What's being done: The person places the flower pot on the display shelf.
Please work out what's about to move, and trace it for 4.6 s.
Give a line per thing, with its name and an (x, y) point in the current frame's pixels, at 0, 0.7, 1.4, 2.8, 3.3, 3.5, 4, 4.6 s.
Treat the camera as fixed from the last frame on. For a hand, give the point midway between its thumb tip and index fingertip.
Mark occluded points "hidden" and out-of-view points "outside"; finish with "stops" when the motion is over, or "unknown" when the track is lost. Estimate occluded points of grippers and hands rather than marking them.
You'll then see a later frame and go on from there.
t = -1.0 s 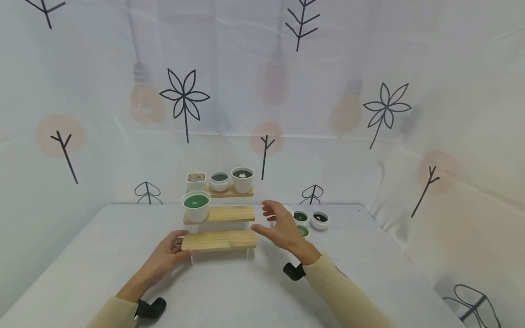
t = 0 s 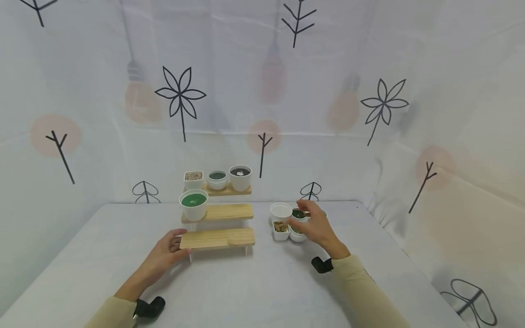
round white pot with light green filling: (298, 234) (299, 231) (299, 231) (300, 220) (289, 219) (281, 218) (264, 214) (242, 206)
right hand: (300, 212) (302, 226) (303, 231) (306, 219) (295, 219) (286, 218) (269, 214) (247, 205)

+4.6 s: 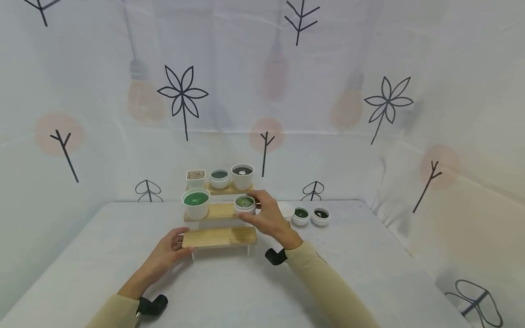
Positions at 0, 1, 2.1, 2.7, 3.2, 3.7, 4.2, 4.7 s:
round white pot with light green filling: (244, 205) (222, 203) stops
right hand: (250, 205) (225, 205) (254, 207) (280, 212) (289, 217) (290, 222) (290, 226) (290, 229)

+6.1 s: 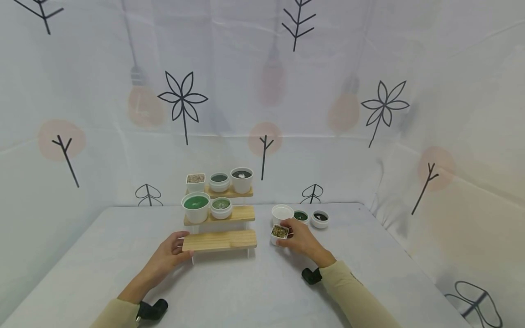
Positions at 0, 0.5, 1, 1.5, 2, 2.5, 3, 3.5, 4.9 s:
square white pot with brown pebbles: (280, 234) (279, 223) (261, 211) (251, 205) (245, 206) stops
right hand: (286, 234) (285, 224) (268, 210) (258, 205) (252, 205) (252, 205) (259, 205) (285, 212) (321, 212)

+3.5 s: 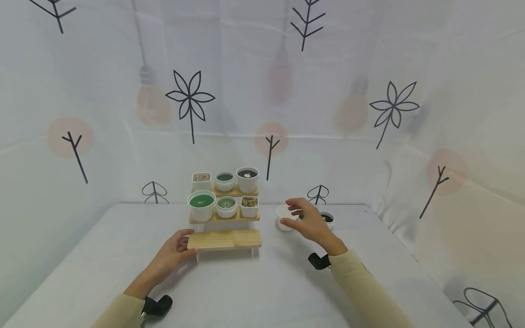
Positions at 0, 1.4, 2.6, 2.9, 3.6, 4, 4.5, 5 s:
round white pot with black filling: (326, 220) (326, 220) (326, 220) (326, 220) (326, 213) (315, 210) (296, 215) (275, 222)
right hand: (290, 212) (327, 213) (334, 221) (334, 221) (334, 212) (324, 210) (304, 216) (282, 223)

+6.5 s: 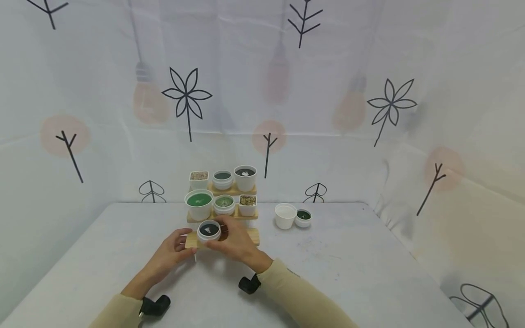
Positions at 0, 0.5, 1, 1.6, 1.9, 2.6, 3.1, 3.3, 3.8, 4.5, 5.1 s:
right hand: (215, 233) (211, 234) (211, 235) (218, 233) (230, 234) (271, 214) (292, 203) (299, 203) (307, 209) (308, 214) (309, 217)

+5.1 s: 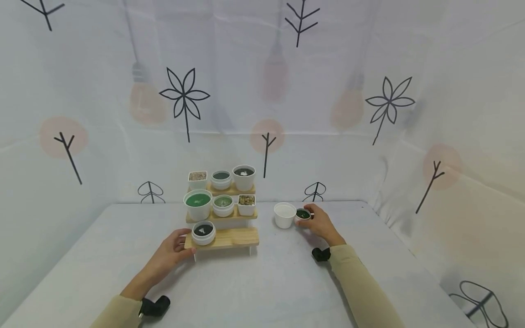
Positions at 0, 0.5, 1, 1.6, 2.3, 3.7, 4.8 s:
round white pot with dark green filling: (304, 217) (306, 214) (307, 205) (293, 203) (271, 212) (230, 232) (227, 231)
right hand: (308, 216) (313, 213) (313, 204) (299, 201) (278, 211) (236, 233) (233, 232)

